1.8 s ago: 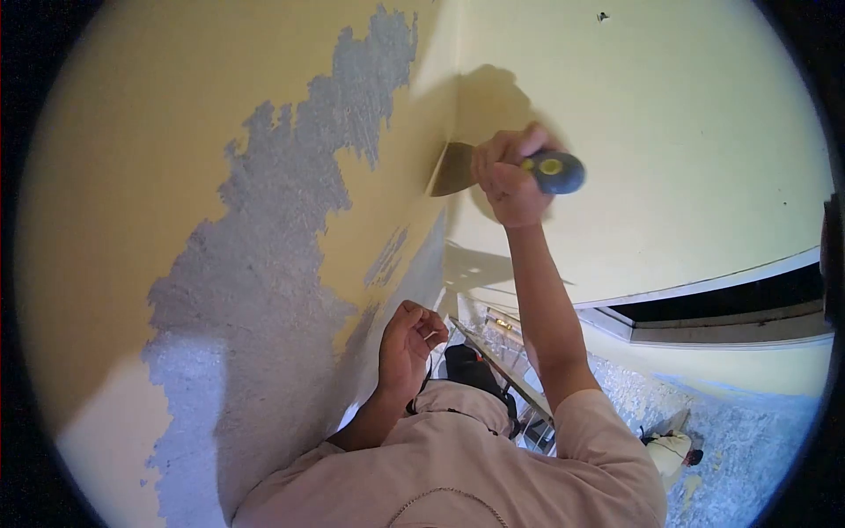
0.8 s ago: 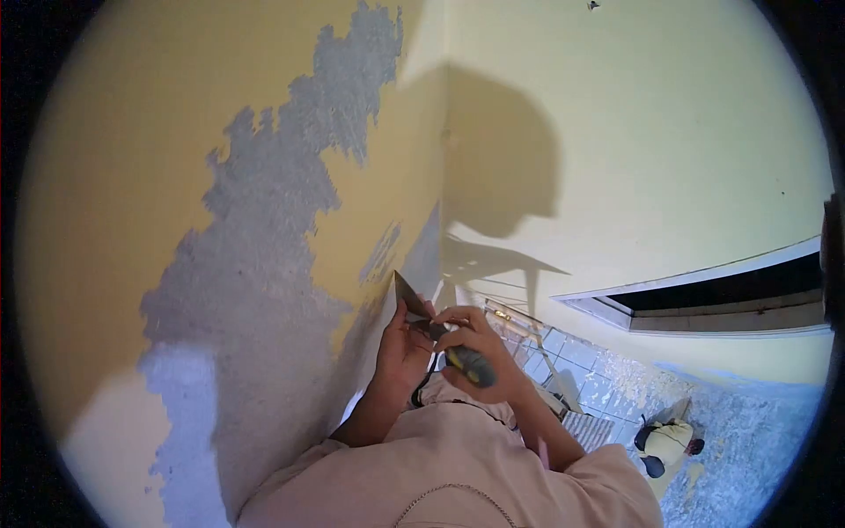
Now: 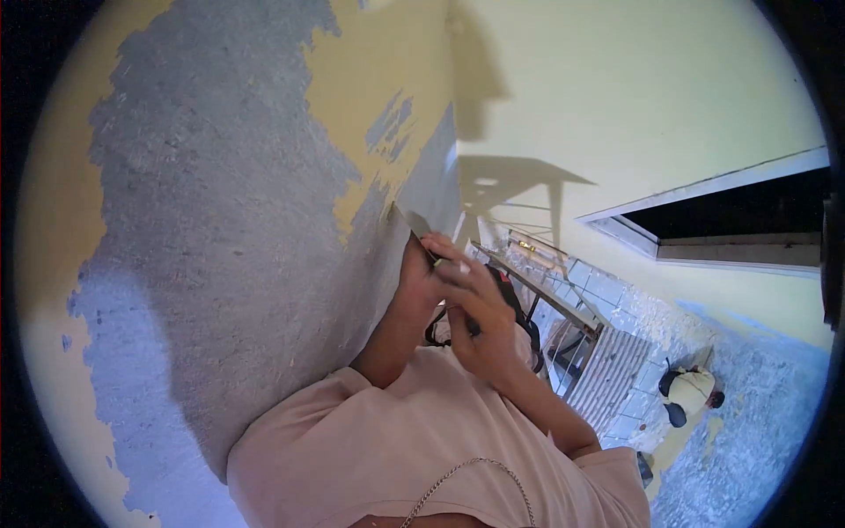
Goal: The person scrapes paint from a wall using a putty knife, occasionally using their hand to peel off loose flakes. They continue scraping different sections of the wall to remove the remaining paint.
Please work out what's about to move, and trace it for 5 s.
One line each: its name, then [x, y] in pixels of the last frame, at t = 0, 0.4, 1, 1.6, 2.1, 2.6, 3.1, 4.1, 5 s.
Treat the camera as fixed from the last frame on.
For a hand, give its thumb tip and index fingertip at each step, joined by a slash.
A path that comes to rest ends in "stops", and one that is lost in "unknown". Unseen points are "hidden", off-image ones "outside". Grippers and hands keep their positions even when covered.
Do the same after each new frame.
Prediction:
putty knife with gray and yellow handle: [433, 257] [421, 255] [432, 263] [435, 250] [454, 242] [428, 286] [430, 284] [440, 279] [428, 295]
left hand: [420, 223]/[421, 238] [398, 227]/[413, 229] [399, 213]/[415, 219] [398, 204]/[420, 214] [406, 202]/[435, 216] [386, 234]/[408, 254] [391, 235]/[414, 258] [393, 239]/[425, 258] [387, 253]/[410, 268]
right hand: [451, 302]/[442, 289] [439, 308]/[419, 288] [446, 299]/[449, 269] [447, 283]/[456, 255] [472, 271]/[472, 241] [444, 323]/[445, 293] [445, 324]/[450, 287] [458, 309]/[461, 285] [443, 328]/[448, 302]

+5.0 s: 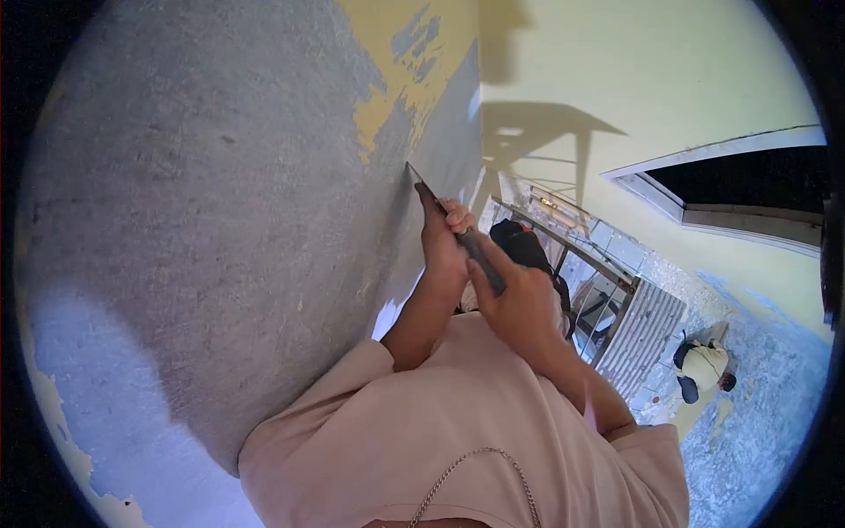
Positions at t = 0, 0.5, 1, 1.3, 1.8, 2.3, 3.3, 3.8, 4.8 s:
putty knife with gray and yellow handle: [459, 232] [457, 194] [473, 190] [468, 174] [471, 155] [488, 146] [476, 113] [485, 101] [491, 97]
left hand: [412, 187]/[438, 204] [424, 156]/[442, 178] [425, 143]/[454, 155] [421, 123]/[454, 135] [424, 99]/[449, 129] [419, 94]/[463, 102] [420, 50]/[456, 54] [424, 52]/[460, 70] [431, 41]/[466, 55]
right hand: [478, 267]/[482, 238] [468, 238]/[475, 211] [491, 227]/[498, 197] [485, 219]/[494, 184] [491, 203]/[500, 168] [514, 196]/[518, 159] [494, 162]/[506, 129] [507, 135]/[515, 102] [518, 145]/[526, 110]

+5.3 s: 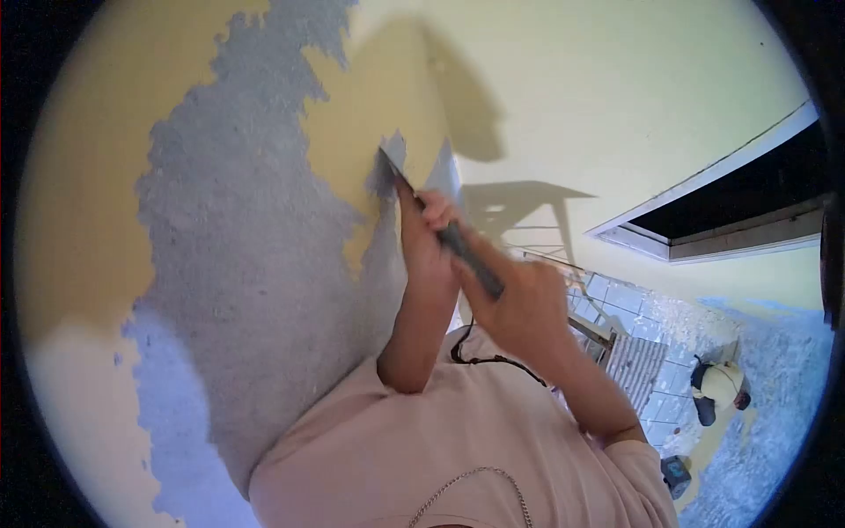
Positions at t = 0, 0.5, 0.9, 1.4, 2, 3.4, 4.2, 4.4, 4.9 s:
putty knife with gray and yellow handle: [442, 227] [460, 188] [453, 180] [456, 171] [473, 153] [464, 141] [467, 117] [466, 170] [458, 252]
left hand: [395, 169]/[416, 182] [405, 144]/[432, 150] [407, 135]/[433, 143] [412, 130]/[436, 141] [425, 125]/[446, 130] [420, 105]/[441, 116] [425, 88]/[445, 93] [419, 134]/[444, 142] [415, 218]/[437, 232]
right hand: [464, 247]/[472, 217] [484, 224]/[488, 196] [478, 217]/[478, 188] [487, 189]/[487, 162] [492, 184]/[491, 162] [484, 159]/[487, 138] [483, 141]/[488, 127] [486, 192]/[490, 169] [477, 275]/[477, 251]

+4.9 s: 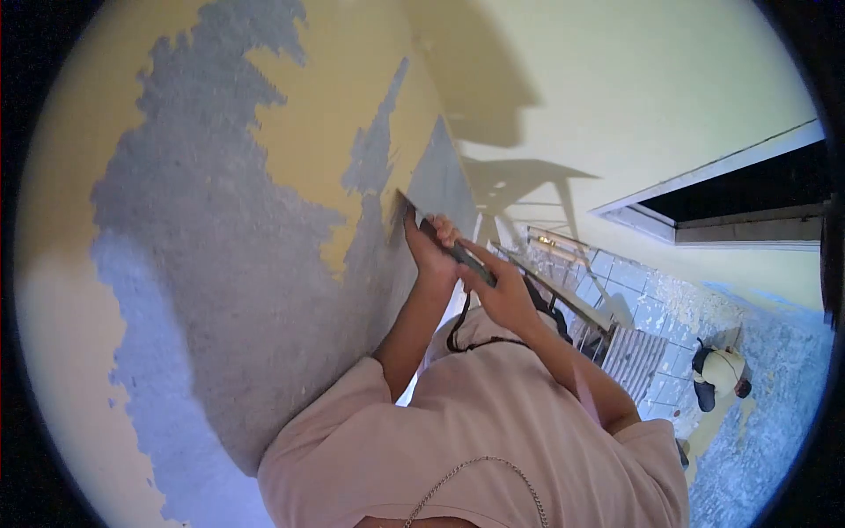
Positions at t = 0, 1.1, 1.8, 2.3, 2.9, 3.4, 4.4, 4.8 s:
putty knife with gray and yellow handle: [449, 243] [436, 273] [449, 258] [433, 302] [430, 296] [437, 255] [437, 261] [450, 238]
left hand: [405, 207]/[428, 221] [404, 234]/[414, 249] [406, 220]/[422, 232] [395, 265]/[411, 279] [405, 250]/[409, 265] [400, 216]/[417, 228] [406, 223]/[421, 240] [417, 202]/[432, 218]
right hand: [467, 270]/[468, 243] [451, 302]/[452, 277] [465, 283]/[465, 260] [449, 323]/[447, 301] [443, 319]/[442, 294] [446, 282]/[451, 260] [446, 283]/[448, 261] [465, 256]/[465, 237]

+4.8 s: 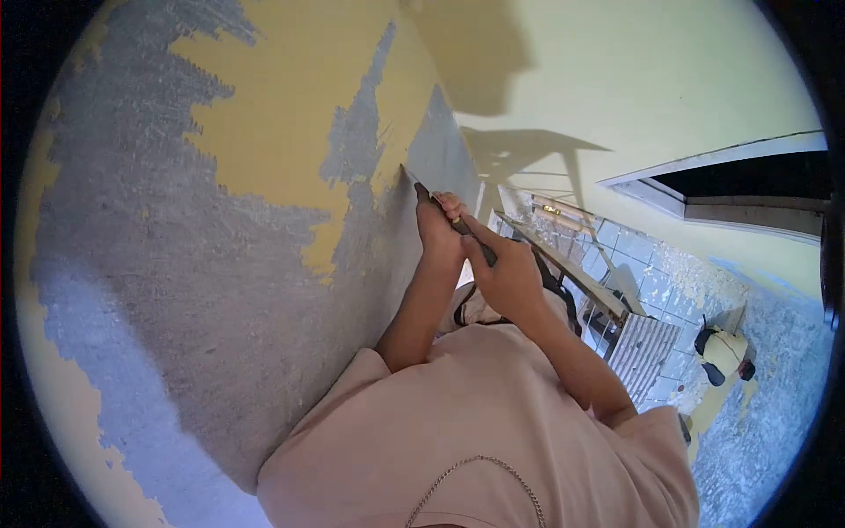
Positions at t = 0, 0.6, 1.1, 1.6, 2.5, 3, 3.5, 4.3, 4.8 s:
putty knife with gray and yellow handle: [454, 222] [464, 207] [468, 240] [687, 188] [116, 146] hidden hidden hidden hidden
left hand: [416, 181]/[433, 199] [430, 173]/[439, 188] [416, 204]/[438, 206] [403, 298]/[429, 306] [315, 376]/[341, 371] [325, 375]/[347, 370] [334, 380]/[357, 371] [344, 358]/[361, 353] [341, 355]/[361, 347]
right hand: [471, 245]/[470, 222] [480, 225]/[480, 200] [475, 309]/[470, 247] [768, 201]/[756, 180] unknown

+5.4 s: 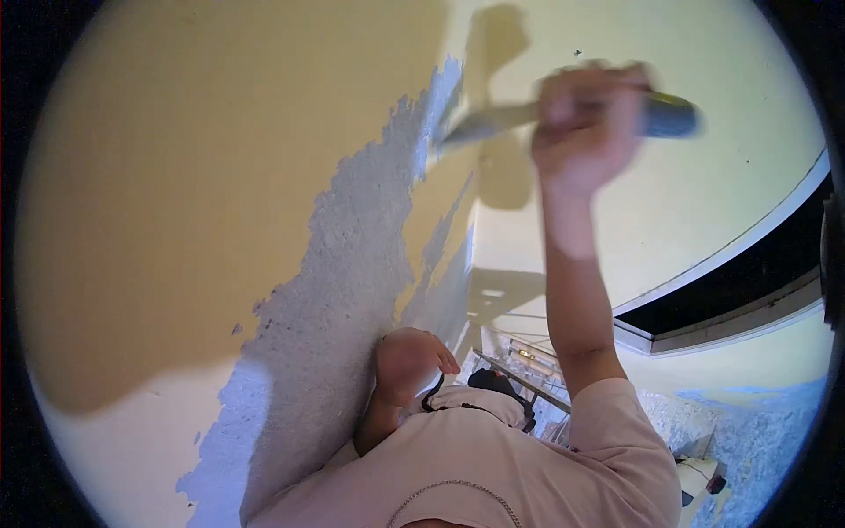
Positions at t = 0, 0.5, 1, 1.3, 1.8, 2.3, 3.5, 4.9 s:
putty knife with gray and yellow handle: [561, 114] [511, 309] [612, 244] [513, 242] [500, 289] [562, 212] [461, 341] [459, 330]
left hand: [429, 356]/[433, 361] [431, 362]/[436, 368] [440, 321]/[446, 332] [438, 323]/[442, 333] [448, 325]/[449, 331] [451, 329]/[454, 336] [439, 311]/[445, 311] [439, 309]/[448, 315]
right hand: [623, 70]/[644, 112] [528, 287]/[530, 290] [694, 247]/[676, 257] [545, 214]/[540, 232] [516, 263]/[518, 267] [617, 178]/[606, 202] [472, 382]/[476, 359] [476, 356]/[479, 327]

